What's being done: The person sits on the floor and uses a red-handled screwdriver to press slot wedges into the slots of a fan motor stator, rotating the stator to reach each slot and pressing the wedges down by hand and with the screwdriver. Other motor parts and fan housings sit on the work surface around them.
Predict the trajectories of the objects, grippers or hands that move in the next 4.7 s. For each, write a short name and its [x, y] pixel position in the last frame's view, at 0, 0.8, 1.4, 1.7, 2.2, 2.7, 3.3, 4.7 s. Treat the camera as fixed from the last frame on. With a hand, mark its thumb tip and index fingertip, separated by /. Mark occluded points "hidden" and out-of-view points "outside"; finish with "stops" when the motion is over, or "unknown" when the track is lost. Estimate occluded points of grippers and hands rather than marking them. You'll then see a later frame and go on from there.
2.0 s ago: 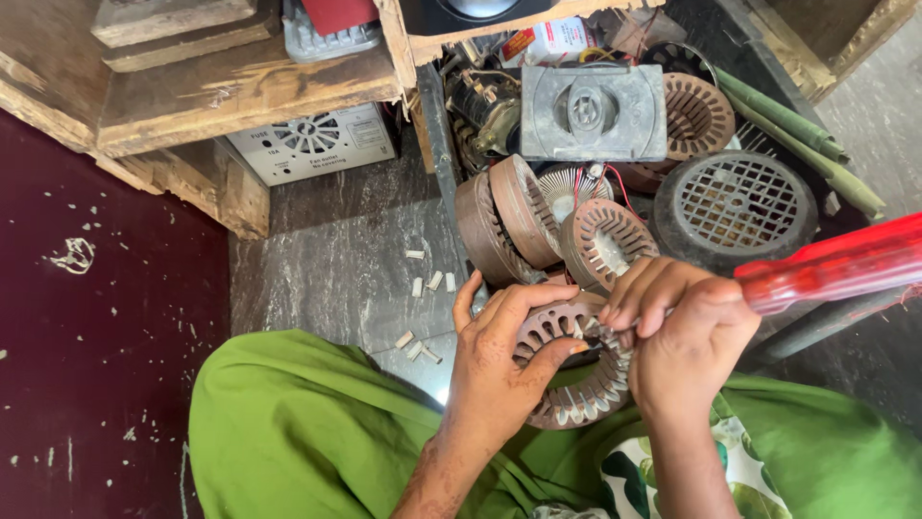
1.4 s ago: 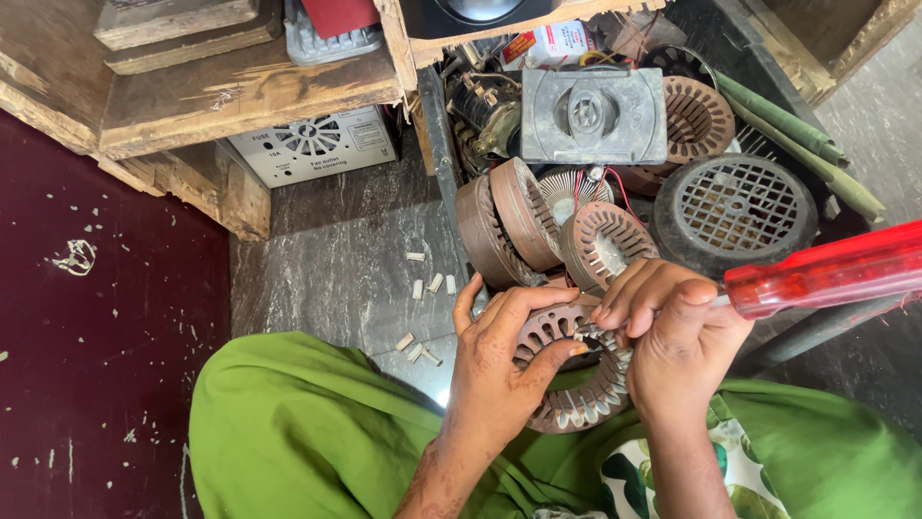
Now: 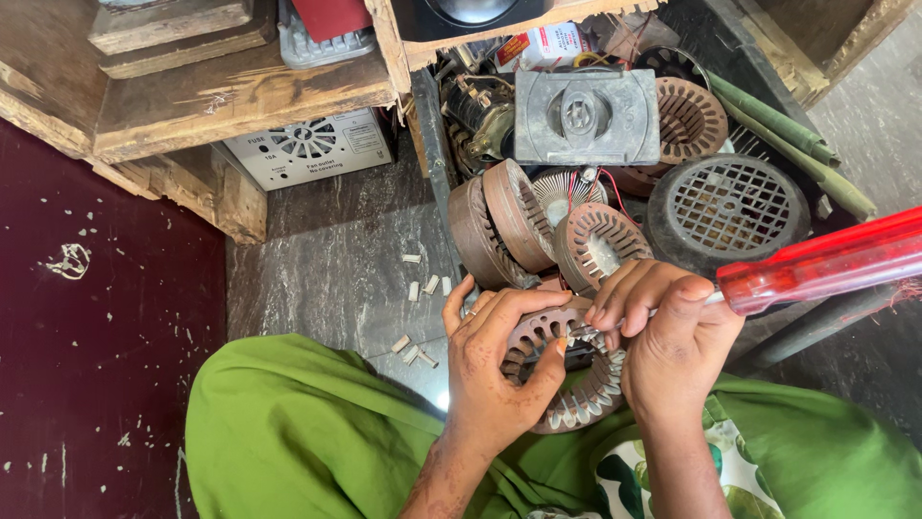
red-handled screwdriver: [764, 281] [766, 279] [763, 281] [748, 294] [761, 290] [755, 294] [752, 278] [767, 294]
left hand: [560, 348]/[561, 301] [566, 351]/[564, 302] [566, 353]/[564, 303] [566, 362]/[563, 307] [580, 357]/[567, 307] [576, 355]/[562, 309] [576, 351]/[563, 310] [581, 361]/[563, 309]
right hand: [697, 285]/[633, 324] [704, 278]/[637, 327] [686, 276]/[635, 329] [687, 295]/[628, 341] [707, 295]/[634, 340] stops

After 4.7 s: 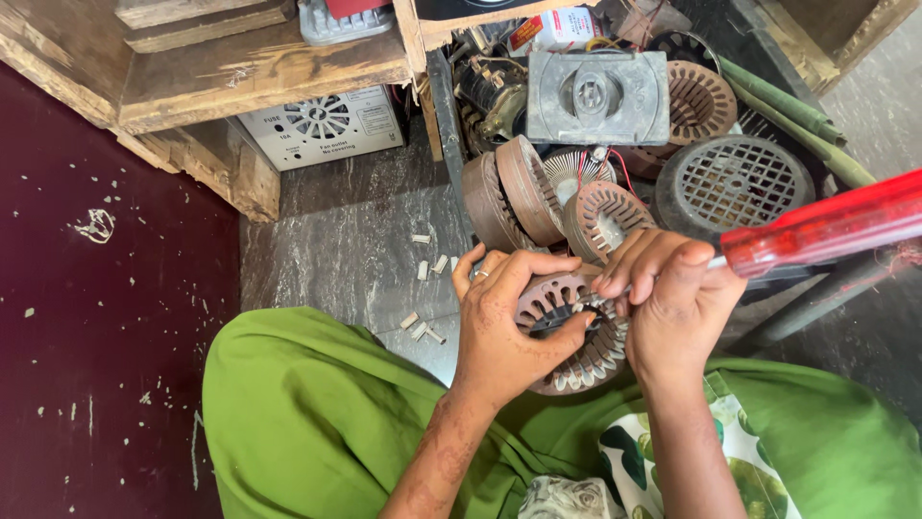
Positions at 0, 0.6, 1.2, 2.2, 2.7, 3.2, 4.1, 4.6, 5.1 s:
red-handled screwdriver: [766, 245] [768, 243] [742, 259] [757, 261] [761, 257] [748, 264] [755, 272] [750, 283] [758, 261]
left hand: [586, 320]/[570, 269] [604, 324]/[569, 268] [587, 317]/[569, 268] [589, 312]/[569, 269] [591, 313]/[571, 267] [581, 312]/[567, 269] [579, 314]/[568, 270] [574, 306]/[568, 266] [573, 299]/[564, 261]
right hand: [703, 249]/[640, 299] [698, 244]/[638, 299] [665, 267]/[626, 312] [674, 265]/[632, 307] [681, 259]/[634, 306] [652, 260]/[624, 306] [674, 279]/[632, 310] [651, 282]/[625, 315] [682, 267]/[636, 306]

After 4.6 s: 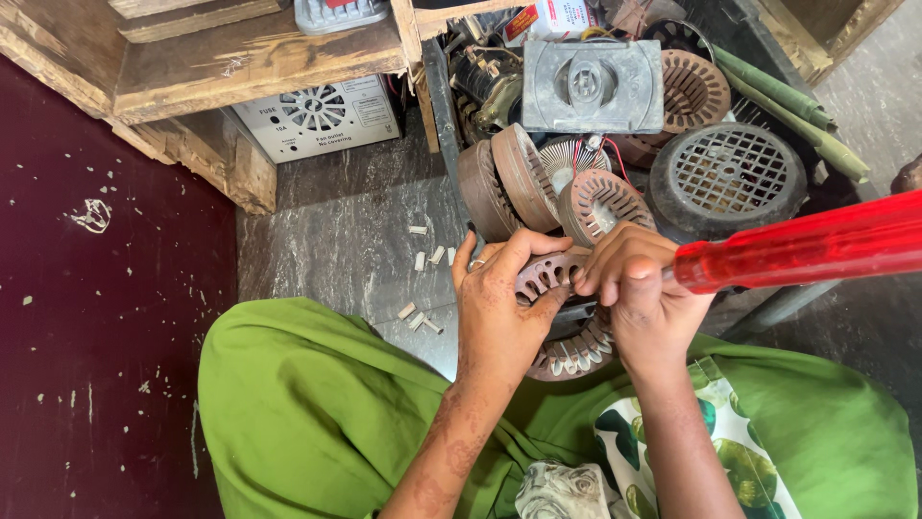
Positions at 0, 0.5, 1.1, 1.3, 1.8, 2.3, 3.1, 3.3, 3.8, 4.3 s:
red-handled screwdriver: [740, 259] [749, 239] [764, 227] [764, 225] [760, 217] [764, 212] [762, 192] [773, 185] [818, 253] [861, 297]
left hand: [569, 290]/[563, 249] [568, 283]/[560, 245] [573, 289]/[573, 240] [562, 289]/[570, 242] [549, 295]/[561, 243] [546, 294]/[517, 240] [564, 284]/[567, 234] [572, 274]/[568, 234] [568, 282]/[553, 243] [552, 293]/[508, 262]
right hand: [644, 259]/[619, 296] [674, 245]/[630, 288] [695, 232]/[639, 288] [694, 233]/[638, 288] [680, 224]/[630, 283] [670, 221]/[625, 281] [662, 204]/[623, 269] [685, 196]/[633, 262] [751, 223]/[673, 255] [810, 254]/[676, 258]

